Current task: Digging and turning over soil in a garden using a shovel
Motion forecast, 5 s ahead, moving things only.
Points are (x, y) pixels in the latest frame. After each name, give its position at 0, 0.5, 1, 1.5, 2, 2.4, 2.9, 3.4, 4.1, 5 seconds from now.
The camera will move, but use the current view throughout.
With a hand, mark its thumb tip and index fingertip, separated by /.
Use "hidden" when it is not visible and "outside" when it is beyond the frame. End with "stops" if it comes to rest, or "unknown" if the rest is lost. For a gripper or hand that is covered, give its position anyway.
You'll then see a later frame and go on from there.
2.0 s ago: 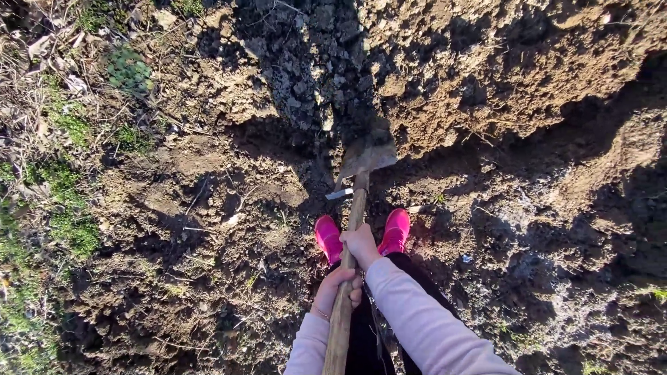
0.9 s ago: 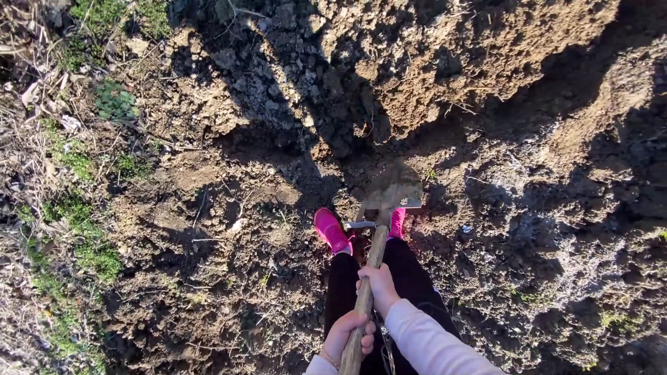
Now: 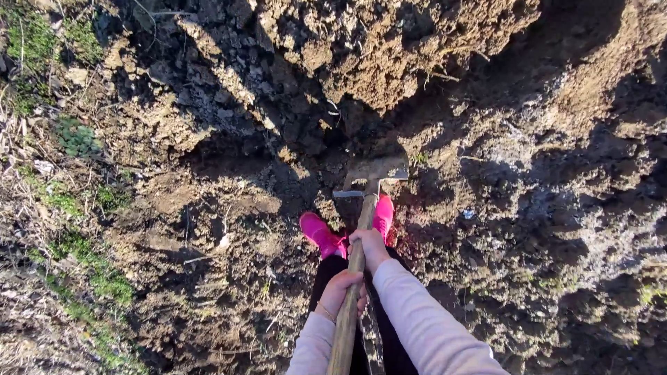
wooden-handled metal shovel: (363, 227) (359, 210) (356, 218) (343, 229) (315, 233) (315, 268) (271, 295) (238, 299) (223, 289) (241, 254)
left hand: (363, 274)/(360, 282) (360, 249)/(357, 251) (354, 262)/(355, 265) (337, 291)/(349, 287) (316, 297)/(320, 296) (320, 346)/(323, 343) (285, 358)/(283, 360) (233, 349)/(230, 350) (214, 338)/(213, 340) (241, 293)/(240, 298)
right hand: (351, 238)/(360, 234) (347, 219)/(354, 216) (346, 222)/(356, 218) (333, 230)/(342, 229) (304, 244)/(313, 237) (304, 298)/(309, 290) (261, 323)/(274, 315) (226, 313)/(239, 308) (212, 304)/(225, 299) (234, 267)/(245, 262)

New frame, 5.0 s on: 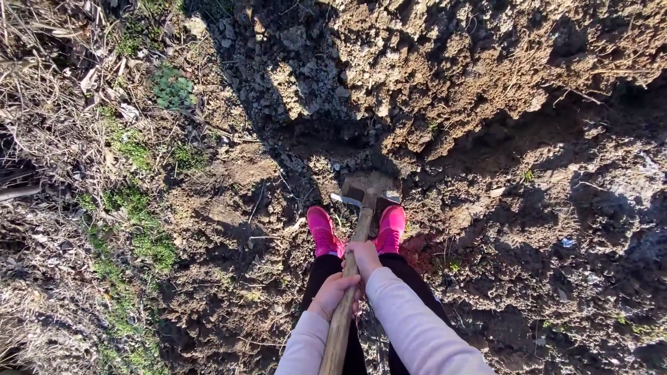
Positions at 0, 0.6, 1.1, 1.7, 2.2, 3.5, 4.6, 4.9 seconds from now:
wooden-handled metal shovel: (359, 237) (357, 238) (356, 217) (356, 219) (361, 226) (313, 278) (296, 235) (306, 211)
left hand: (361, 278)/(356, 283) (355, 295)/(350, 296) (352, 267)/(348, 267) (349, 280)/(344, 278) (347, 304)/(348, 298) (296, 374)/(304, 367) (294, 286)/(291, 286) (306, 254)/(303, 253)
right hand: (347, 250)/(355, 247) (341, 250)/(344, 254) (339, 228)/(342, 231) (338, 231)/(341, 235) (343, 239)/(357, 238) (292, 306)/(305, 298) (285, 243)/(288, 241) (296, 220)/(297, 222)

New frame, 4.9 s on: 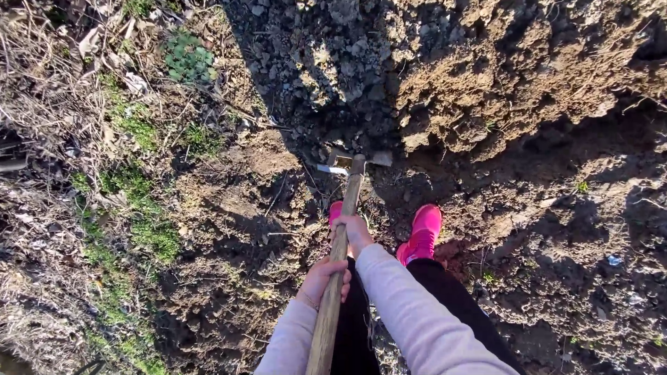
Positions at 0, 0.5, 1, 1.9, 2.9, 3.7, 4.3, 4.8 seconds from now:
wooden-handled metal shovel: (347, 214) (356, 232) (374, 256) (351, 233) (400, 246) (436, 231) (443, 240) (431, 277)
left hand: (349, 264)/(344, 263) (358, 293)/(353, 291) (375, 351)/(369, 345) (340, 315)/(351, 328) (378, 360)/(388, 350) (416, 315)/(432, 320) (425, 327)/(432, 330) outside
right hand: (333, 223)/(334, 225) (341, 243)/(343, 247) (357, 272)/(369, 263) (338, 249)/(349, 239) (374, 264)/(390, 256) (421, 238)/(434, 231) (425, 252)/(438, 242) (405, 297)/(419, 286)

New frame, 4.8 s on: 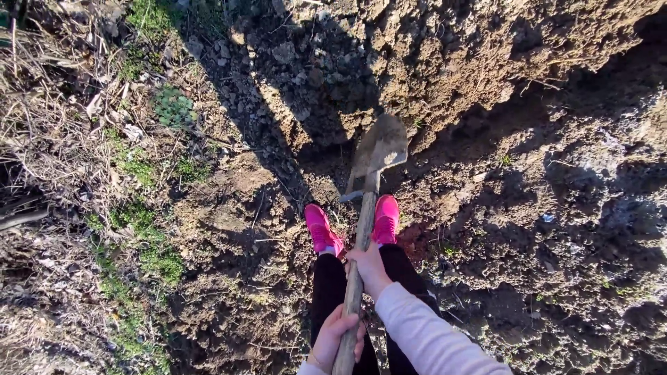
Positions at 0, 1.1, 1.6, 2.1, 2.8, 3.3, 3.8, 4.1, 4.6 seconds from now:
wooden-handled metal shovel: (363, 235) (364, 225) (311, 260) (250, 267) (227, 242) (235, 231) (237, 241) (231, 234) (244, 222)
left hand: (358, 315)/(355, 315) (363, 290)/(361, 288) (319, 344)/(326, 340) (250, 331)/(252, 329) (219, 298)/(220, 300) (228, 281)/(229, 281) (229, 275)/(230, 280) (223, 270)/(222, 279) (245, 262)/(245, 263)
right hand: (346, 255)/(357, 246) (350, 238)/(356, 234) (300, 284)/(308, 273) (240, 284)/(250, 277) (216, 257)/(224, 253) (229, 242)/(235, 239) (230, 253)/(242, 247) (228, 249)/(234, 245) (239, 242)/(245, 240)

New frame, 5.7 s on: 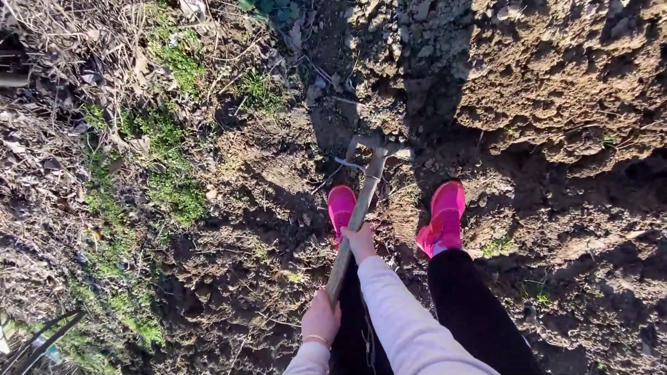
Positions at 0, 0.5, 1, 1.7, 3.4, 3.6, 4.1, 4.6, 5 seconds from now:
wooden-handled metal shovel: (357, 217) (361, 218) (370, 230) (350, 219) (307, 281) (320, 260) (346, 217) (343, 223) (348, 248)
left hand: (339, 302)/(326, 296) (332, 316)/(320, 310) (335, 330)/(322, 325) (329, 350)/(316, 348) unknown
right hand: (341, 227)/(351, 226) (346, 231)/(351, 225) (353, 242)/(371, 230) (331, 249)/(348, 235) (288, 288)/(296, 289) (300, 264)/(304, 270) (329, 220)/(332, 225) (330, 221)/(334, 213) (337, 249)/(343, 246)

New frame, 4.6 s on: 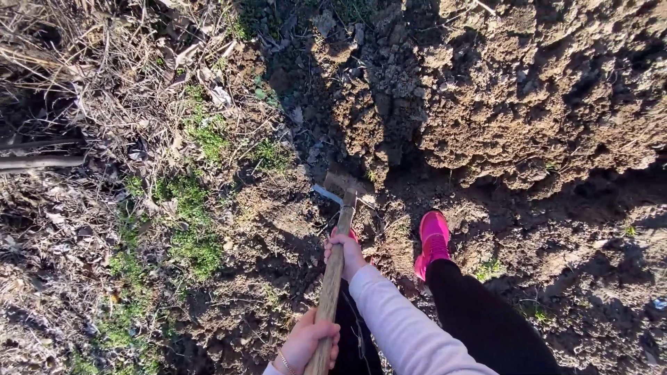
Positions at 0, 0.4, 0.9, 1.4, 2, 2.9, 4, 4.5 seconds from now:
wooden-handled metal shovel: (341, 237) (346, 255) (341, 266) (328, 268) (325, 253) (338, 251) (363, 267) (324, 313)
left hand: (340, 326)/(331, 317) (342, 359)/(340, 352) outside outside (319, 357)/(337, 349) outside outside outside
right hand: (330, 241)/(333, 235) (338, 261)/(343, 260) (333, 273)/(346, 269) (319, 282)/(336, 268) (318, 271)/(326, 262) (324, 278)/(335, 266) (345, 293)/(358, 283) (304, 337)/(316, 330)

